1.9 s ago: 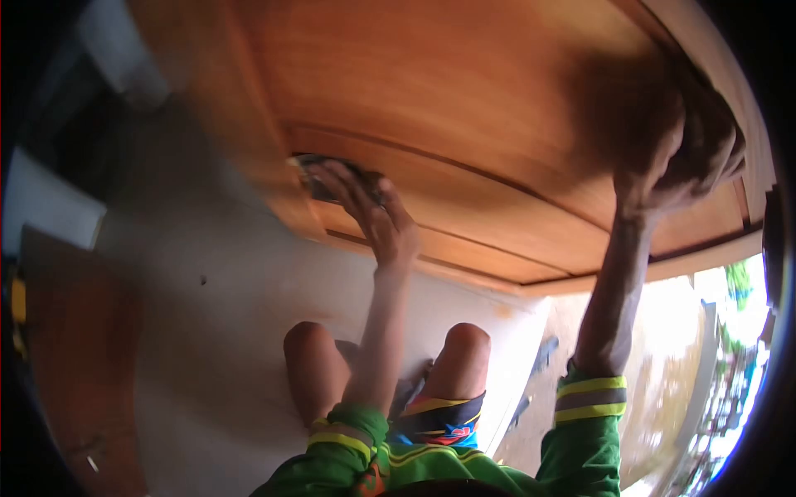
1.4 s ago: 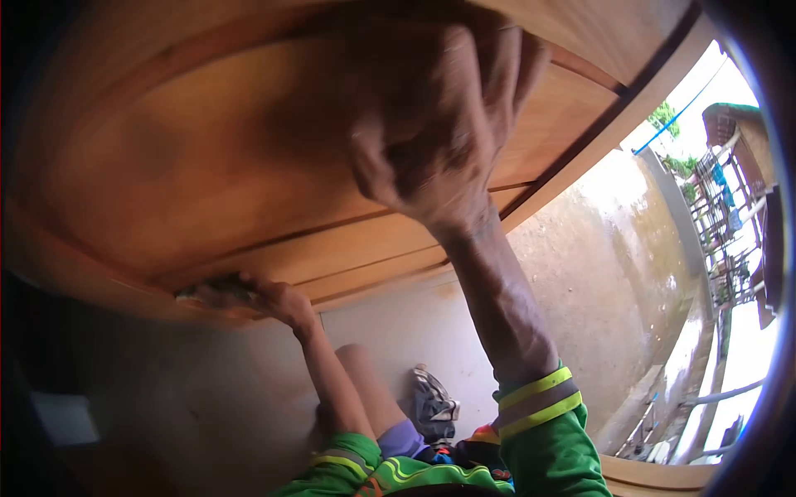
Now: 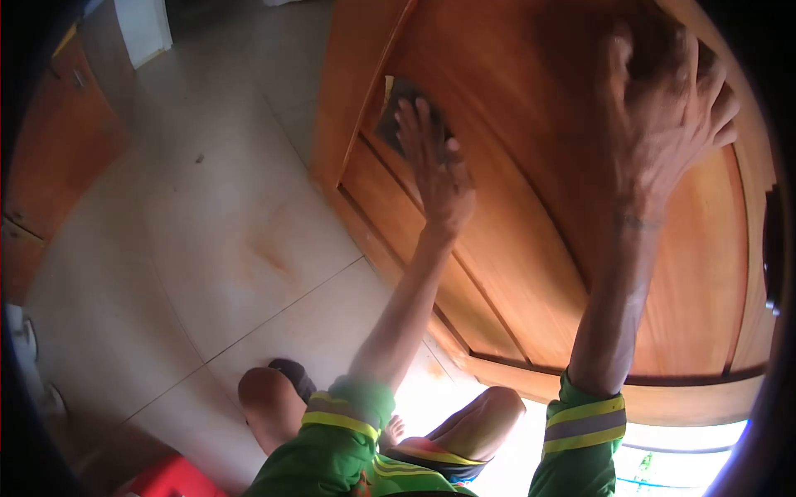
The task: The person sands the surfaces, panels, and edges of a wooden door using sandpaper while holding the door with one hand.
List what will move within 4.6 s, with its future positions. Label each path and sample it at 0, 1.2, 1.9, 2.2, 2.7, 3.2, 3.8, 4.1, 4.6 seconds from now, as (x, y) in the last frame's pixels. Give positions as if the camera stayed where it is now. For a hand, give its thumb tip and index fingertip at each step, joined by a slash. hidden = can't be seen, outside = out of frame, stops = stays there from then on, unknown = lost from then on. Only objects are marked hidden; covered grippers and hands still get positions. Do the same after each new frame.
dark folded sandpaper: (408, 118) (390, 180) (427, 129) (404, 178) (390, 204) (330, 152) (317, 140) (324, 140) (324, 91)
left hand: (462, 153)/(425, 115) (439, 185)/(395, 166) (460, 174)/(467, 131) (432, 209)/(406, 158) (393, 189)/(371, 180) (350, 144)/(323, 133) (334, 118)/(324, 111) (335, 126)/(324, 123) (335, 86)/(319, 71)
right hand: (629, 47)/(664, 23) (648, 65)/(695, 47) (647, 73)/(677, 33) (648, 71)/(679, 36) (643, 71)/(691, 49) (651, 73)/(683, 32) (655, 60)/(683, 22) (656, 64)/(682, 24) (664, 63)/(678, 19)

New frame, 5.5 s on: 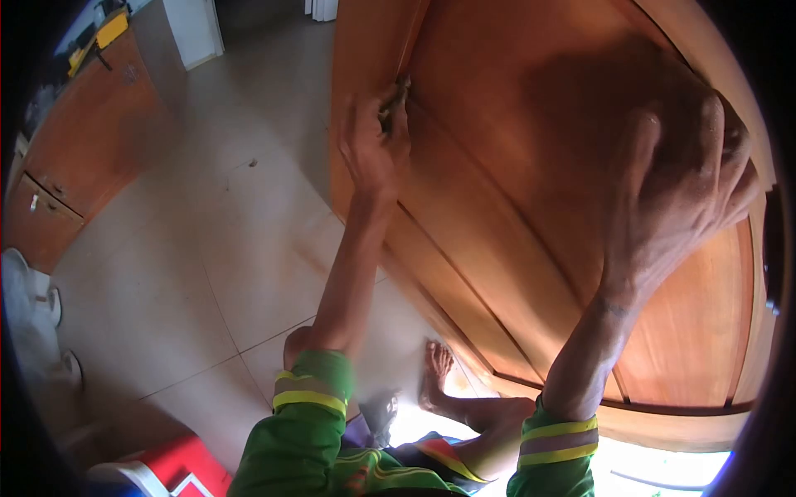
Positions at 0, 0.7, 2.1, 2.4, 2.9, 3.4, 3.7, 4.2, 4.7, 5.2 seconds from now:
dark folded sandpaper: (392, 108) (377, 161) (375, 143) (376, 155) (393, 165) (403, 120) (381, 147) (416, 148) (409, 142) (409, 123)
left hand: (402, 98)/(391, 100) (380, 143)/(374, 143) (389, 131)/(338, 131) (402, 160)/(368, 153) (407, 190)/(390, 146) (418, 142)/(392, 98) (392, 145)/(376, 118) (419, 158)/(404, 126) (409, 141)/(389, 104) (409, 142)/(391, 104)
right hand: (655, 113)/(680, 72) (669, 121)/(681, 83) (679, 111)/(696, 92) (677, 109)/(700, 79) (659, 119)/(675, 55) (635, 77)/(653, 20) (654, 101)/(668, 48) (647, 96)/(671, 57) (644, 91)/(665, 50) (645, 89)/(664, 44)

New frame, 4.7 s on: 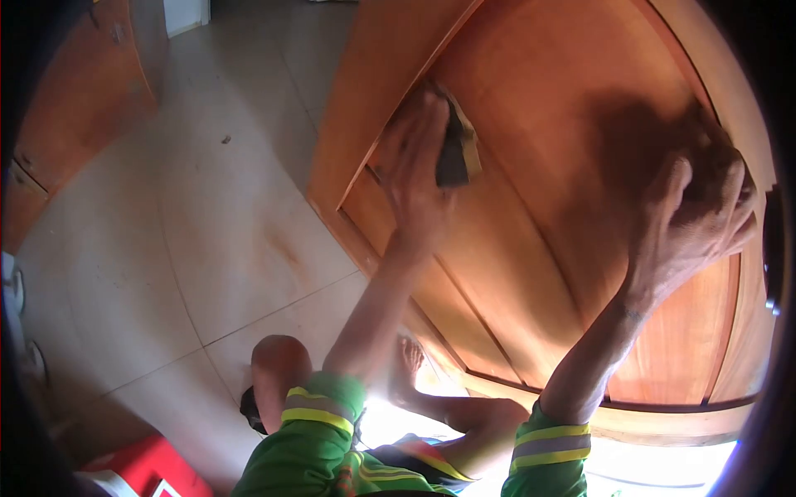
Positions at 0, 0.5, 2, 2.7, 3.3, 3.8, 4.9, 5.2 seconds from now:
dark folded sandpaper: (450, 143) (448, 123) (435, 158) (345, 227) (407, 179) (518, 149) (384, 210) (369, 224)
left hand: (446, 141)/(440, 99) (441, 141)/(436, 99) (451, 156)/(443, 123) (356, 227)/(344, 208) (418, 180)/(393, 146) (532, 176)/(524, 116) (410, 206)/(381, 182) (401, 226)/(374, 193)
right hand: (684, 158)/(706, 131) (686, 157)/(708, 127) (679, 159)/(714, 136) (682, 171)/(719, 157) (687, 166)/(724, 150) (683, 165)/(716, 136) (686, 181)/(719, 152) (689, 177)/(720, 147)

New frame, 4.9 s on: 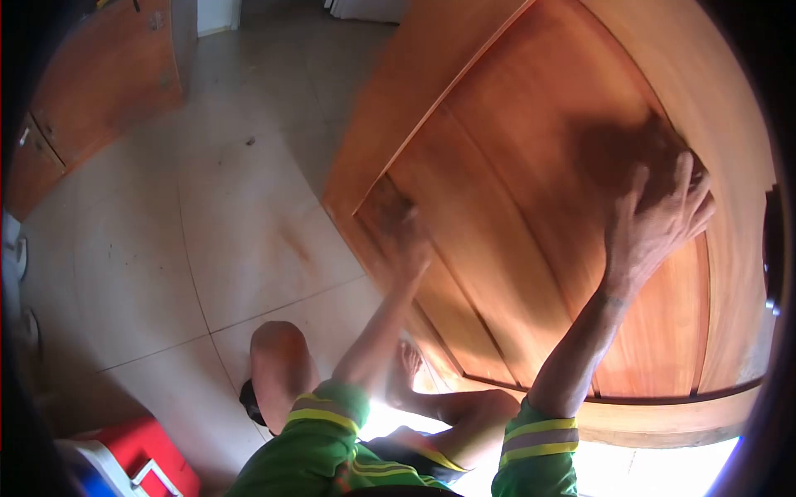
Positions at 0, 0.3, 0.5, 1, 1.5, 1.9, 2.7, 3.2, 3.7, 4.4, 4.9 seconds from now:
dark folded sandpaper: (392, 211) (378, 222) (383, 213) (379, 210) (445, 187) (416, 235) (391, 247) (426, 203) (499, 195) (433, 180) (433, 228)
left hand: (414, 208)/(390, 188) (405, 225)/(383, 196) (415, 199)/(383, 184) (408, 211)/(371, 192) (468, 214)/(448, 171) (444, 240)/(415, 218) (386, 230)/(366, 214) (428, 232)/(416, 199) (497, 226)/(514, 182) (467, 189)/(436, 158) (462, 253)/(432, 220)

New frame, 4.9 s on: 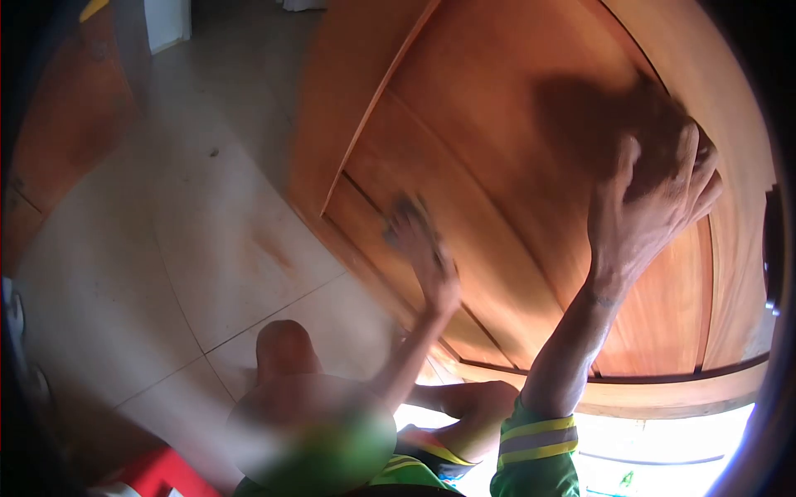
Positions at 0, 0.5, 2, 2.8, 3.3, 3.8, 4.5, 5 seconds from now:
dark folded sandpaper: (409, 224) (453, 263) (443, 270) (458, 231) (483, 196) (466, 181) (383, 254) (365, 252)
left hand: (443, 247)/(407, 215) (485, 283)/(452, 244) (464, 280)/(438, 249) (489, 246)/(468, 210) (514, 216)/(500, 165) (488, 209)/(475, 161) (407, 262)/(384, 244) (401, 262)/(380, 249)
right hand: (635, 138)/(670, 106) (645, 148)/(676, 114) (657, 148)/(691, 119) (647, 149)/(692, 126) (644, 155)/(679, 119) (647, 149)/(692, 122) (643, 152)/(687, 126) (640, 166)/(685, 136)

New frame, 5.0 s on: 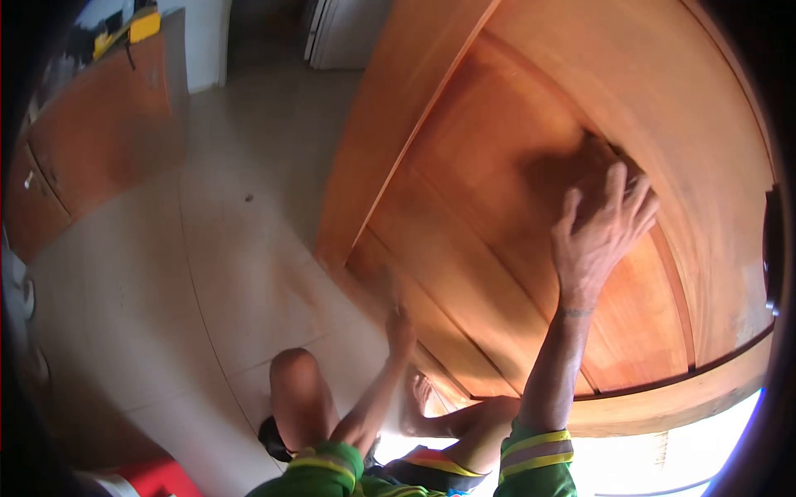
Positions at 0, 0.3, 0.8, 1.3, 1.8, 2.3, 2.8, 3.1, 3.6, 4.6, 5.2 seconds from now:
dark folded sandpaper: (379, 292) (436, 256) (544, 243) (464, 179) (514, 75) (557, 84) (513, 57) (443, 99) (391, 164) (382, 198) (445, 116)
left hand: (410, 301)/(393, 291) (425, 267)/(423, 257) (479, 145)/(418, 62) (428, 67)/(412, 51) (410, 66)/(394, 52) (396, 60)/(382, 46) (390, 68)/(379, 55) (391, 66)/(379, 57) (391, 61)/(385, 48) (392, 64)/(384, 55) (390, 70)/(380, 55)
right hand: (576, 190)/(610, 155) (560, 243)/(587, 201) (564, 251)/(559, 223) (457, 209)/(433, 181) (496, 126)/(474, 93) (529, 115)/(508, 69) (514, 91)/(508, 44) (449, 67)/(475, 49) (411, 141)/(429, 109) (396, 184)/(408, 141) (452, 154)/(433, 113)

